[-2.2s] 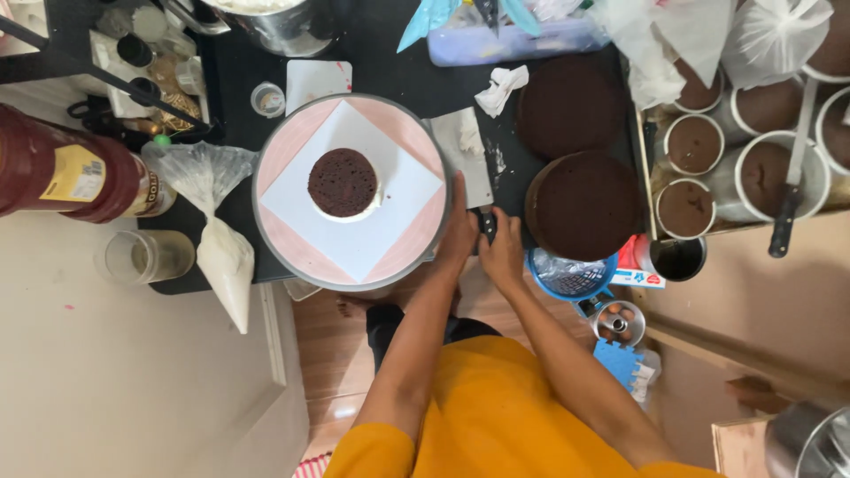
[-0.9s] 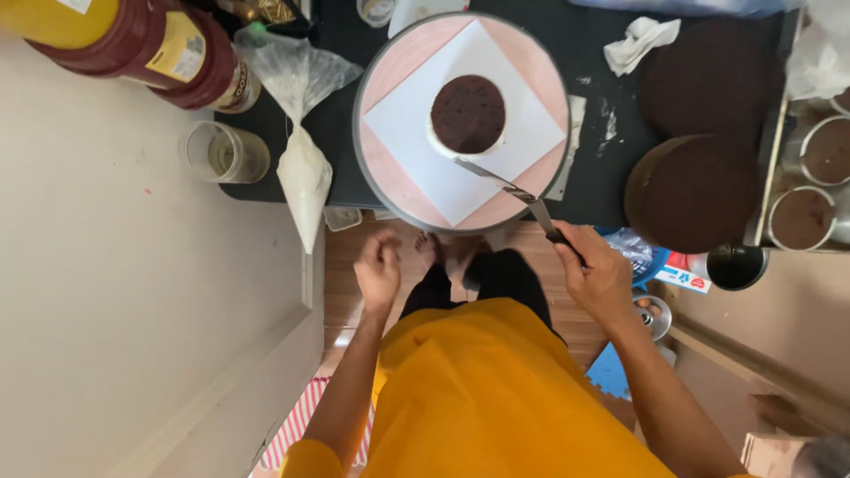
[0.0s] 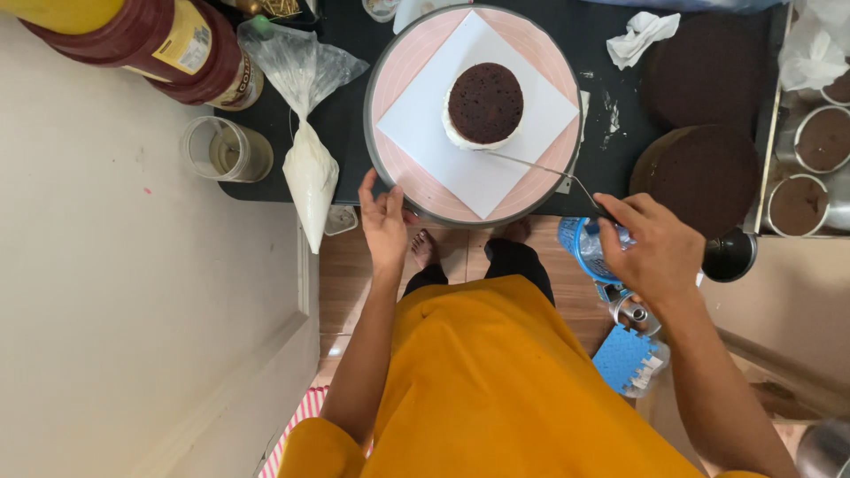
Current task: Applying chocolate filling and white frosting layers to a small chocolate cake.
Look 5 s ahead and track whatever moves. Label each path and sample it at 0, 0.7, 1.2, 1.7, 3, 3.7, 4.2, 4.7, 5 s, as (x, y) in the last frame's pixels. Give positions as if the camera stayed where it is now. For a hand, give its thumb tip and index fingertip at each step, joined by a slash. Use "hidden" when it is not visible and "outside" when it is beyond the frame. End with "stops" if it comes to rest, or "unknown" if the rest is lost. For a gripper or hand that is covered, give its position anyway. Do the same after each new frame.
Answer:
offset spatula with black handle: (560, 174) (548, 181) (561, 173) (571, 155) (562, 164) (571, 175) (564, 166) (559, 176) (571, 178)
left hand: (397, 189)/(377, 169) (410, 199)/(406, 200) (416, 202)/(403, 195) (427, 211)/(420, 214) (424, 209)/(422, 218) (404, 200)/(400, 199) (425, 215)/(423, 224) (417, 213)/(419, 222) (418, 213)/(414, 219)
right hand: (601, 219)/(596, 196) (585, 216)/(581, 195) (600, 207)/(593, 186) (609, 201)/(605, 175) (604, 208)/(599, 183) (619, 213)/(614, 191) (604, 213)/(601, 186) (599, 215)/(597, 192) (617, 217)/(614, 196)

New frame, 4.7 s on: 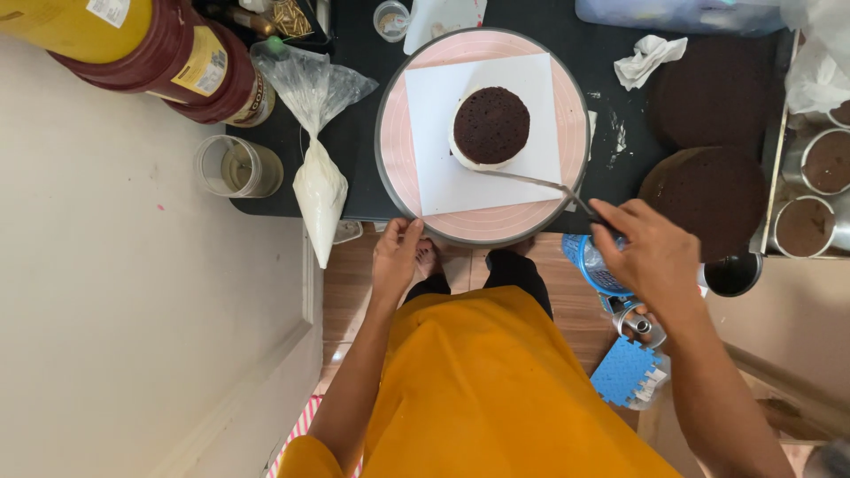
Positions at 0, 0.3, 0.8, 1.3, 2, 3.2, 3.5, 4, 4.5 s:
offset spatula with black handle: (558, 187) (570, 189) (565, 173) (541, 190) (555, 187) (574, 194) (559, 183) (568, 186) (550, 188)
left hand: (418, 221)/(419, 230) (419, 221)/(415, 227) (440, 232)/(435, 243) (430, 229)/(429, 241) (437, 232)/(434, 242) (418, 218)/(422, 229) (419, 219)/(422, 231) (433, 226)/(433, 239) (421, 213)/(424, 229)
right hand: (597, 226)/(595, 203) (616, 228)/(613, 207) (606, 222)/(604, 196) (581, 228)/(579, 206) (589, 224)/(587, 202) (621, 241)/(620, 219) (592, 219)/(589, 199) (602, 219)/(599, 198) (589, 227)/(587, 205)

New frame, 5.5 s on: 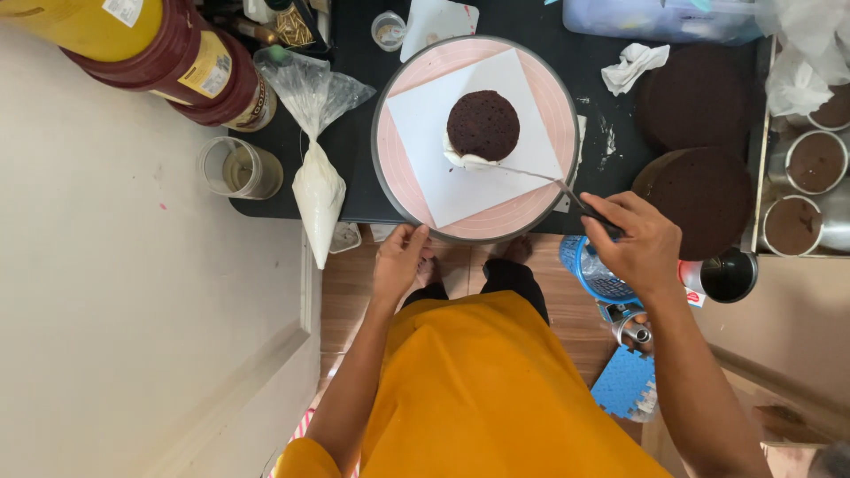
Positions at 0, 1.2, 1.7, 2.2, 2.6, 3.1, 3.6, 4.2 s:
offset spatula with black handle: (558, 182) (552, 187) (554, 202) (559, 192) (553, 194) (570, 182) (545, 202) (550, 202)
small round chocolate cake: (482, 127) (487, 130) (491, 135) (493, 132) (490, 137) (497, 137) stops
left hand: (425, 227)/(426, 239) (416, 221)/(424, 235) (407, 221)/(411, 221) (416, 224)/(418, 223) (413, 216)/(413, 220) (440, 234)/(440, 244) (416, 218)/(420, 228) (422, 222)/(424, 231)
right hand: (588, 216)/(585, 194) (589, 222)/(586, 203) (595, 242)/(593, 219) (591, 229)/(592, 209) (592, 227)/(588, 208) (603, 220)/(605, 198) (589, 229)/(582, 207) (585, 237)/(586, 218)

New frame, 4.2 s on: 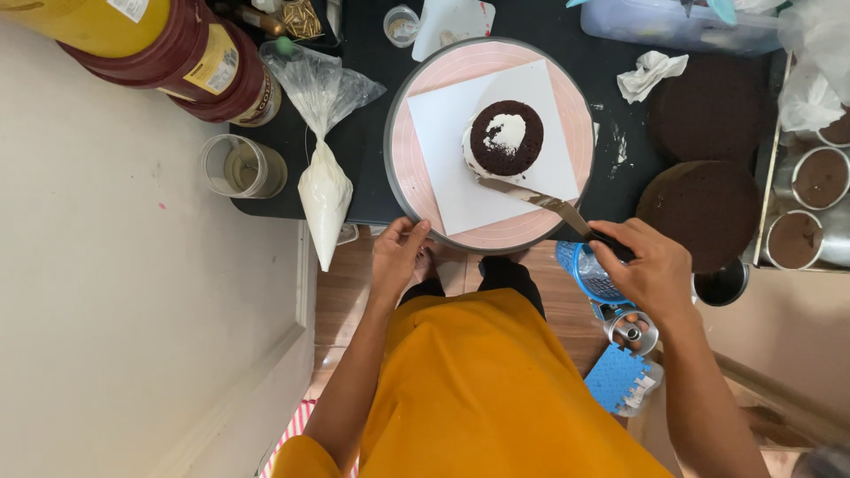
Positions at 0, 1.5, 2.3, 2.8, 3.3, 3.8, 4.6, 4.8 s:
offset spatula with black handle: (558, 206) (600, 202) (573, 198) (576, 182) (578, 174) (572, 171) (550, 194) (555, 191)
small round chocolate cake: (505, 139) (499, 133) stops
left hand: (426, 222)/(427, 231) (417, 216)/(422, 228) (408, 211)/(411, 210) (436, 228)/(438, 240) (437, 229)/(439, 242) (440, 232)/(435, 242) (422, 220)/(421, 224) (440, 232)/(437, 241)
right hand: (592, 243)/(593, 223) (643, 231)/(645, 205) (617, 233)/(618, 218) (607, 220)/(611, 206) (605, 215)/(612, 201) (597, 214)/(604, 198) (578, 226)/(581, 213) (583, 225)/(587, 212)

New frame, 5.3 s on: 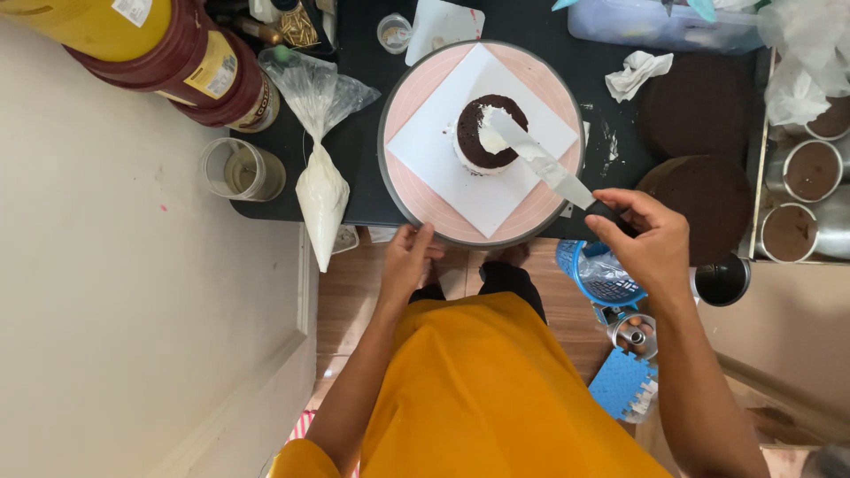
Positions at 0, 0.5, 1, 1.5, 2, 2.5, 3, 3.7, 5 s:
offset spatula with black handle: (559, 178) (555, 205) (536, 208) (543, 219) (543, 211) (540, 215) (551, 207) (577, 192) (556, 212)
left hand: (428, 226)/(430, 231) (421, 231)/(423, 233) (410, 217)/(414, 214) (425, 231)/(428, 242) (412, 220)/(419, 227) (401, 210)/(415, 220) (419, 222)/(433, 240) (414, 232)/(421, 234) (408, 237)/(417, 226)
right hand: (591, 218)/(599, 193) (594, 243)/(598, 209) (573, 235)/(572, 208) (578, 255)/(581, 225) (578, 242)/(582, 217) (573, 249)/(577, 222) (583, 237)/(586, 212) (607, 235)/(615, 207) (592, 249)/(597, 222)

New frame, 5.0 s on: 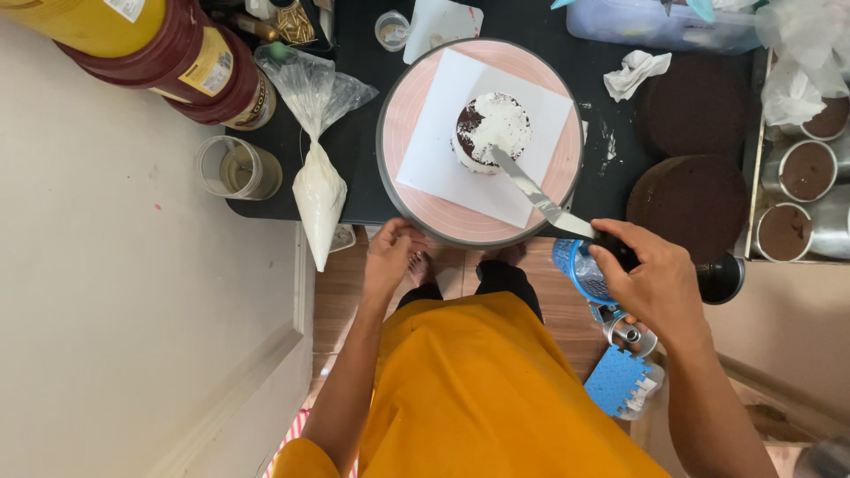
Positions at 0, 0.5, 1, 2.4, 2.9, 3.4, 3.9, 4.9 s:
offset spatula with black handle: (554, 212) (565, 195) (540, 207) (572, 182) (536, 221) (542, 210) (571, 189) (558, 203)
left hand: (406, 237)/(415, 226) (421, 244)/(431, 243) (408, 237)/(414, 224) (402, 236)/(405, 216) (412, 243)/(423, 241) (400, 236)/(406, 220) (405, 239)/(412, 231) (414, 240)/(424, 236)
right hand: (590, 249)/(595, 222) (598, 228)/(604, 204) (570, 240)/(575, 212) (596, 227)/(606, 199) (576, 253)/(577, 225) (583, 230)/(580, 205) (609, 231)/(614, 206) (587, 228)/(590, 206)

